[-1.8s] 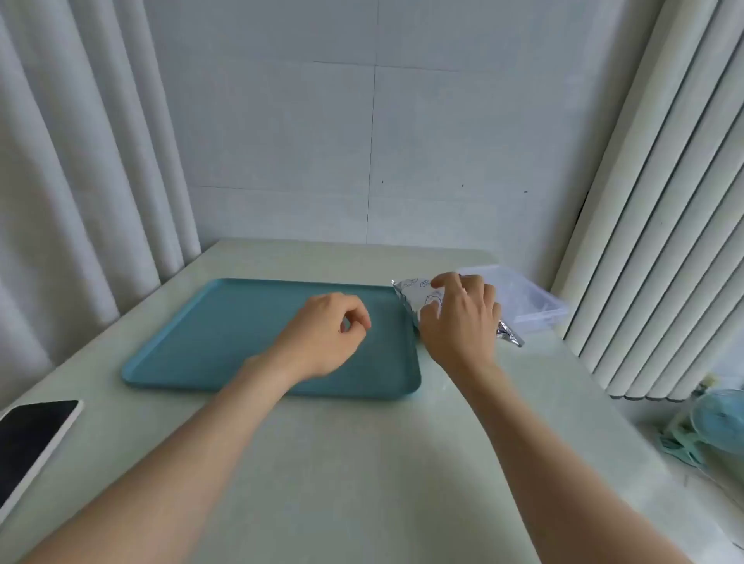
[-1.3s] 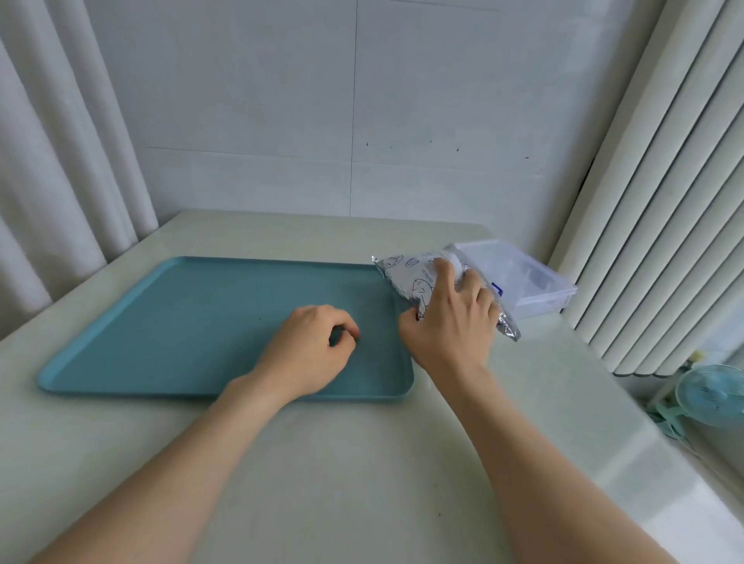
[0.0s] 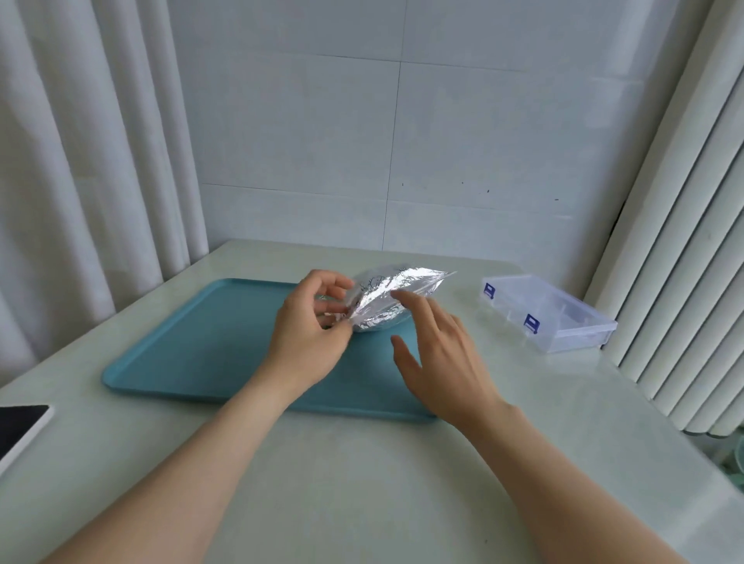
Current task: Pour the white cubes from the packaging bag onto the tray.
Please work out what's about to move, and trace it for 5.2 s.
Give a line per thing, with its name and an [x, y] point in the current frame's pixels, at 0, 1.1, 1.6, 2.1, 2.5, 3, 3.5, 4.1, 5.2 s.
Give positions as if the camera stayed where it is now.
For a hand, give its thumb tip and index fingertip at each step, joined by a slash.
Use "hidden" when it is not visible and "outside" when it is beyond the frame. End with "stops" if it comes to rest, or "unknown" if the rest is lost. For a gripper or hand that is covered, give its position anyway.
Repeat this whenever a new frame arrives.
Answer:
silver foil packaging bag: [393, 295] [379, 295] [369, 292] [382, 299] [387, 299] [367, 266] [409, 262] [380, 280] [330, 280]
single white square pad: hidden hidden [294, 397] [354, 429] [378, 363] [376, 379] stops
pile of white square pads: hidden hidden [365, 276] [375, 291] [383, 295] [359, 232] [340, 272] [317, 319] [283, 329]
left hand: [346, 324]/[353, 290] [354, 297]/[356, 297] [306, 277]/[302, 276] [333, 307]/[334, 280] [337, 309]/[343, 297] [303, 274]/[299, 290] [369, 309]/[369, 303] [255, 317]/[261, 290] [255, 290]/[264, 295]
right hand: [398, 340]/[398, 294] [432, 316]/[422, 304] [442, 324]/[450, 309] [320, 438]/[333, 393] [352, 353]/[369, 345] [391, 307]/[398, 329] [408, 305]/[468, 265] [385, 303]/[413, 261] [369, 260]/[371, 287]

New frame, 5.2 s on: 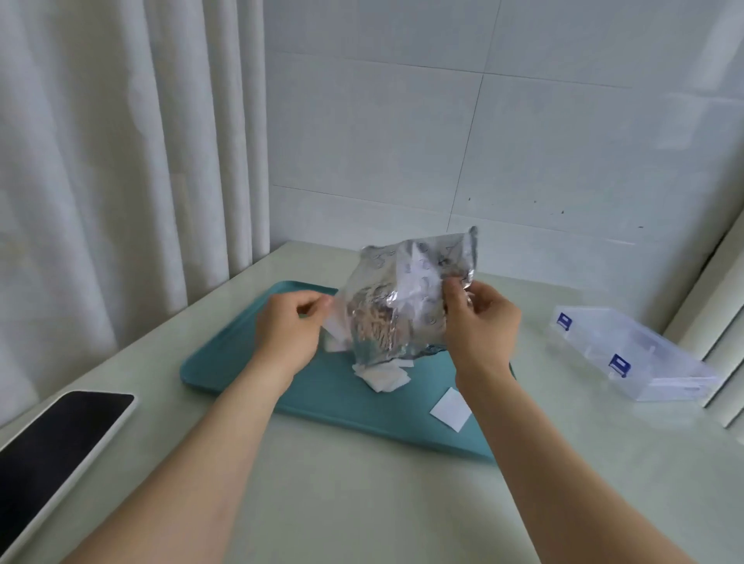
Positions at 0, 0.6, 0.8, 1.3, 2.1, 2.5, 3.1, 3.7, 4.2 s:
silver foil packaging bag: [407, 297] [417, 292] [420, 296] [430, 295] [424, 308] [452, 288] [449, 281] [449, 291] [463, 289]
pile of white square pads: [355, 343] [363, 350] [357, 344] [336, 326] [358, 339] [360, 341] [378, 348] [377, 361] [366, 352]
left hand: [328, 299]/[337, 305] [329, 333]/[340, 309] [333, 343]/[327, 346] [293, 311]/[300, 316] [372, 323]/[376, 303] [332, 327]/[359, 312] [382, 344]/[373, 294] [391, 330]/[389, 305] [340, 292]/[328, 303]
right hand: [451, 280]/[450, 309] [472, 263]/[474, 300] [476, 264]/[482, 302] [491, 265]/[475, 282] [460, 283]/[469, 272] [512, 266]/[503, 260] [501, 238]/[488, 236] [504, 258]/[500, 254] [518, 245]/[507, 241]

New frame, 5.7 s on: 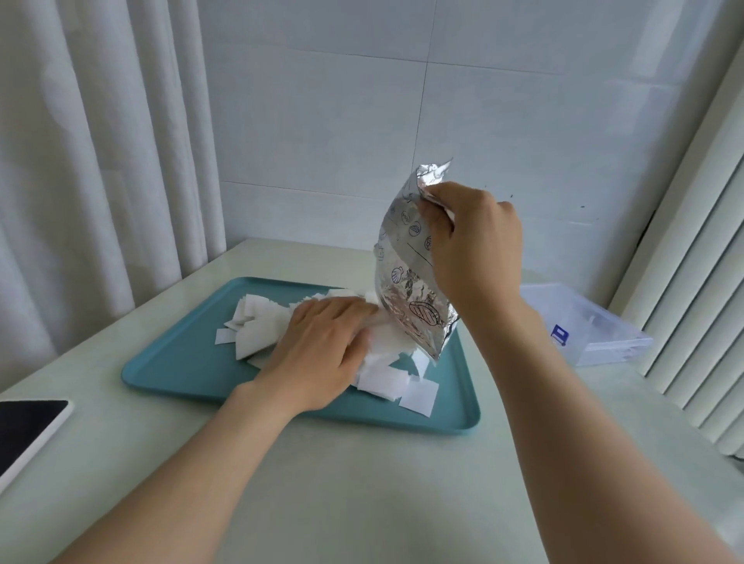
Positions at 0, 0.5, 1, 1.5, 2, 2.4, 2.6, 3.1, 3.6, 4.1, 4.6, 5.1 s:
silver foil packaging bag: [415, 262] [389, 247] [347, 268] [327, 229] [340, 230] [353, 240] [361, 234] [401, 223] [407, 241] [455, 241] [376, 259] [370, 266]
left hand: [364, 331]/[374, 309] [328, 295]/[344, 300] [311, 277]/[319, 276] [277, 276]/[294, 275] [298, 281]/[310, 262] [294, 275]/[305, 268] [293, 270]/[307, 261] [298, 272]/[285, 251] [322, 255]/[358, 273] [355, 311]/[366, 302] [394, 338]/[389, 329] [392, 343]/[389, 329]
right hand: [435, 196]/[422, 192] [430, 187]/[433, 182] [374, 259]/[377, 187] [387, 217]/[407, 214] [436, 197]/[425, 204] [428, 198]/[410, 220] [425, 211]/[421, 236] [465, 192]/[468, 232] [490, 221]/[490, 236] [481, 290]/[479, 287] [418, 258]/[416, 262] [408, 292]/[407, 303]

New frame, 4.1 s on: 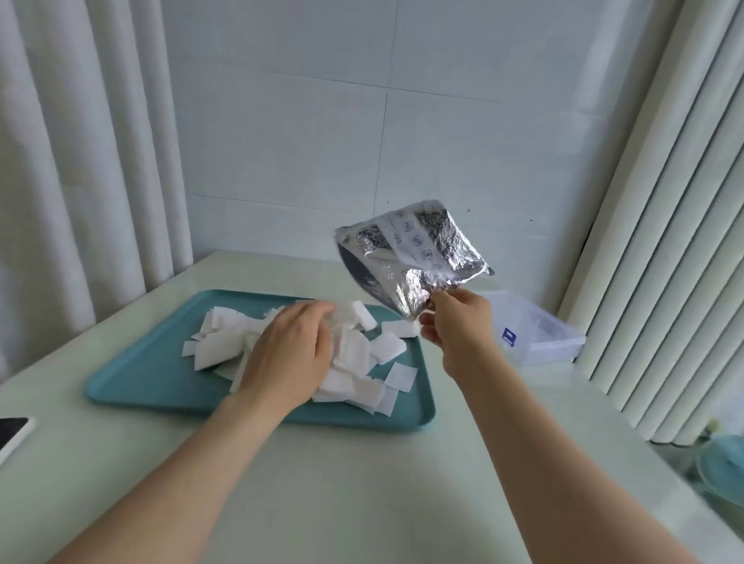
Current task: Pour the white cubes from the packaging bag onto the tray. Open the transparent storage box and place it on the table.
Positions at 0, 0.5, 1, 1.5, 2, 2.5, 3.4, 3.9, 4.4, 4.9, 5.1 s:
silver foil packaging bag: [412, 254] [342, 270] [335, 279] stops
transparent storage box with blue latches: [525, 327] [525, 327] [525, 327] [525, 327] [525, 327] [525, 327] [407, 298] [382, 308] [395, 297] [415, 295] [425, 294]
pile of white square pads: [305, 351] [305, 351] [305, 351] [282, 349] stops
left hand: [319, 320]/[331, 311] [357, 345]/[353, 337] [356, 349]/[353, 337] [360, 362]/[340, 345] [455, 399]/[442, 396] [466, 410]/[444, 398] [369, 281]/[332, 267] [357, 294]/[326, 276] [353, 300]/[341, 269] [370, 318]/[360, 265] [397, 309]/[367, 266]
right hand: [437, 298]/[436, 295] [381, 269]/[380, 273] [373, 301]/[371, 312] [374, 307]/[359, 308] [514, 352]/[507, 335] [530, 361]/[512, 346] [473, 323]/[463, 289] [442, 321]/[460, 304] [443, 345]/[459, 290] [431, 334]/[476, 278] [435, 320]/[471, 277]

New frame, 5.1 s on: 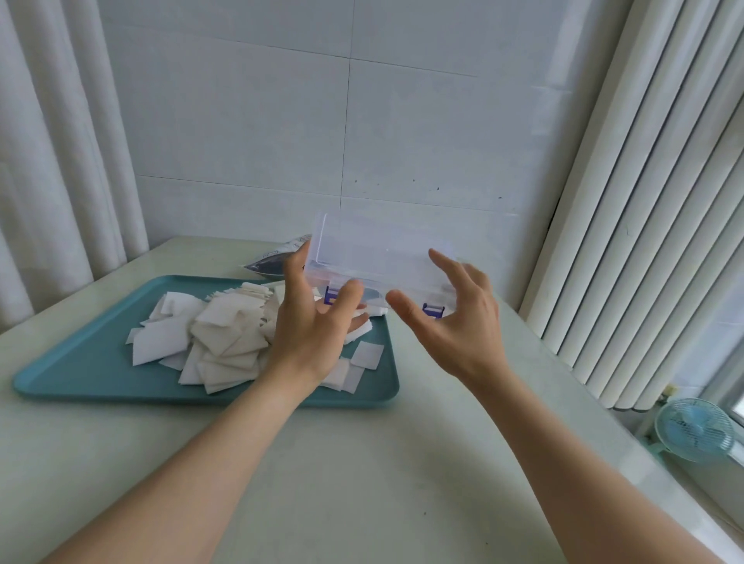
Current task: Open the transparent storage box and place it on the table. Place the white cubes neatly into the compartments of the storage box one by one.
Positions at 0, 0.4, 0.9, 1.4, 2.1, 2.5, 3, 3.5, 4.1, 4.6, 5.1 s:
transparent storage box with blue latches: [384, 267] [388, 275] [409, 296] [464, 356] [486, 373] stops
small stack of white square pads: [360, 319] [360, 319] [360, 319] [360, 319] [360, 319] [360, 319] [356, 323] [351, 314] [375, 314] [384, 323] [370, 308]
left hand: [354, 284]/[323, 241] [368, 275]/[325, 256] [374, 292]/[344, 261] [438, 333]/[415, 310] [336, 339]/[338, 323] [325, 339]/[338, 318] [333, 339]/[350, 313] [329, 334]/[337, 309] [347, 307]/[372, 289] [374, 307]/[376, 300] [348, 299]/[361, 287]
right hand: [394, 294]/[431, 250] [398, 296]/[420, 276] [468, 252]/[494, 275] [457, 290]/[465, 273] [404, 328]/[403, 318] [384, 340]/[369, 334] [376, 325]/[368, 311] [370, 307]/[369, 307] [395, 315]/[400, 315] [395, 325]/[397, 293] [436, 293]/[431, 291]

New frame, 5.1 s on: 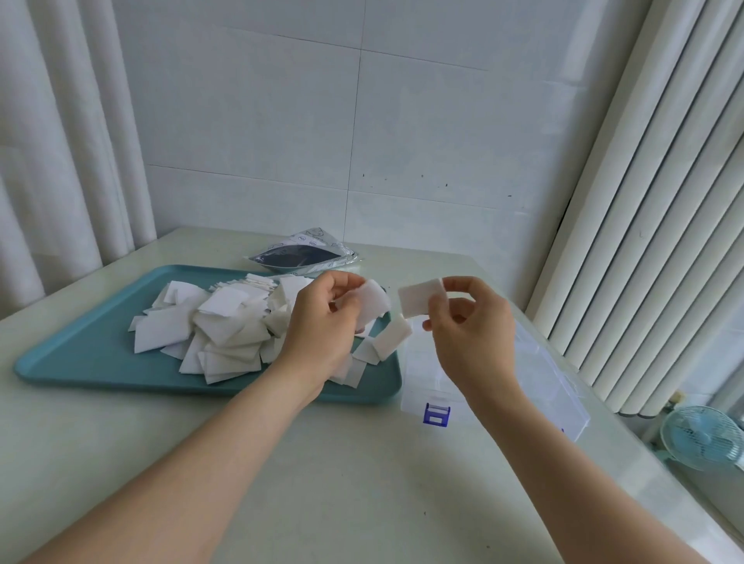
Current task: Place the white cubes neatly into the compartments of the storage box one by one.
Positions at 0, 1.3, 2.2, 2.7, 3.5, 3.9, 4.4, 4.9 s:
small stack of white square pads: [374, 302] [376, 340] [361, 321] [332, 294] [374, 330] [379, 331] [390, 326] [404, 319]
left hand: [352, 293]/[366, 281] [396, 308]/[420, 333] [376, 314]/[393, 312] [336, 296]/[357, 283] [392, 273]/[426, 310] [407, 325]/[413, 324] [411, 323]/[413, 327] [430, 331]/[401, 285]
right hand: [442, 289]/[437, 287] [388, 313]/[398, 320] [379, 339]/[381, 287] [403, 334]/[394, 341] [396, 311]/[386, 287] [364, 375]/[361, 295] [385, 361]/[373, 301] [423, 306]/[406, 306]

